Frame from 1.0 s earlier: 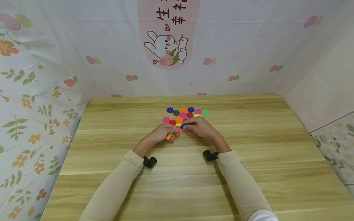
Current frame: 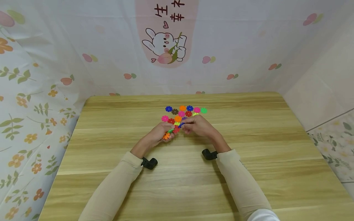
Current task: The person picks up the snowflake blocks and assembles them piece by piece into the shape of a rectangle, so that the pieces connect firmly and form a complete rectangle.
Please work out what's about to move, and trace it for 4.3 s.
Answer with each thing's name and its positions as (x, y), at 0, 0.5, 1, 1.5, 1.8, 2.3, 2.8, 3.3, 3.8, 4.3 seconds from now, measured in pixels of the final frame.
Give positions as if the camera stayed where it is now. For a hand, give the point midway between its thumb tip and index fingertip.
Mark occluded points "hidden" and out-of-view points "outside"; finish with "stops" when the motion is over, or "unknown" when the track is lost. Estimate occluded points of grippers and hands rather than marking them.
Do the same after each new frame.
right hand: (183, 126) (182, 126) (182, 127) (186, 123) (190, 120) (194, 119) (195, 119) (197, 115) stops

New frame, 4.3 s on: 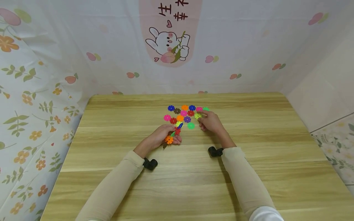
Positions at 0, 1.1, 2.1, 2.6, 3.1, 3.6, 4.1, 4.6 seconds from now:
yellow snowflake block: (198, 116) (201, 118) (194, 120) (189, 120) (187, 121) stops
left hand: (179, 131) (181, 131) (182, 133) (182, 131) (182, 131) (182, 130) (183, 130) (186, 129)
right hand: (199, 116) (202, 122) (197, 122) (192, 122) (190, 123) stops

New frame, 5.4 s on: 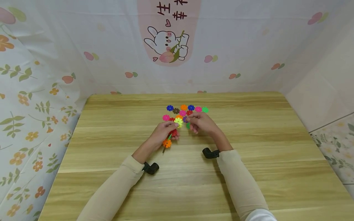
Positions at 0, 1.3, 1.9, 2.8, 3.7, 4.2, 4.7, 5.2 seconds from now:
green snowflake block: (188, 126) (190, 126) (190, 124) (186, 119) (184, 118) (182, 118) stops
right hand: (188, 120) (194, 127) (194, 126) (190, 121) (187, 118) (185, 119) stops

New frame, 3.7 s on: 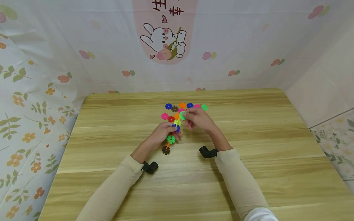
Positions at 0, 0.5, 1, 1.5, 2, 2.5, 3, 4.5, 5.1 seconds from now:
blue snowflake block: (176, 128) (176, 129) (177, 129) (177, 129) (176, 130) (175, 130) (170, 130) stops
yellow snowflake block: (177, 123) (177, 123) (178, 123) (178, 123) (179, 124) (178, 124) (171, 124) stops
green snowflake block: (183, 116) (181, 116) (181, 118) (180, 119) (180, 119) (179, 119) (172, 117) (167, 120) (169, 121)
left hand: (181, 130) (181, 131) (181, 131) (182, 131) (182, 126) (181, 126) (174, 123) (170, 126) (171, 123)

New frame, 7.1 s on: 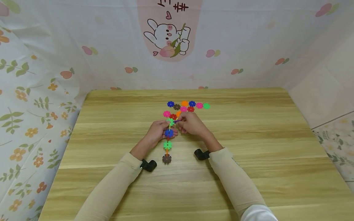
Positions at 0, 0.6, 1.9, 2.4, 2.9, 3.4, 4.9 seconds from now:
green snowflake block: (206, 106) (206, 106) (206, 106) (206, 106) (207, 105) (205, 106) (203, 113)
right hand: (179, 124) (178, 124) (198, 106) (206, 102) (206, 104) (207, 105) (206, 113)

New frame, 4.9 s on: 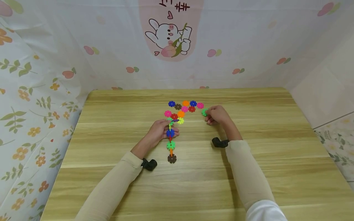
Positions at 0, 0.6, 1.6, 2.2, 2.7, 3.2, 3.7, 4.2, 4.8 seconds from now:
green snowflake block: (170, 122) (170, 122) (171, 122) (170, 122) (170, 123) (170, 126) (168, 129) stops
green snowflake block: (204, 113) (196, 115) (183, 119) (181, 120) (180, 120) (179, 121) (178, 123) stops
right hand: (207, 113) (199, 116) (186, 121) stops

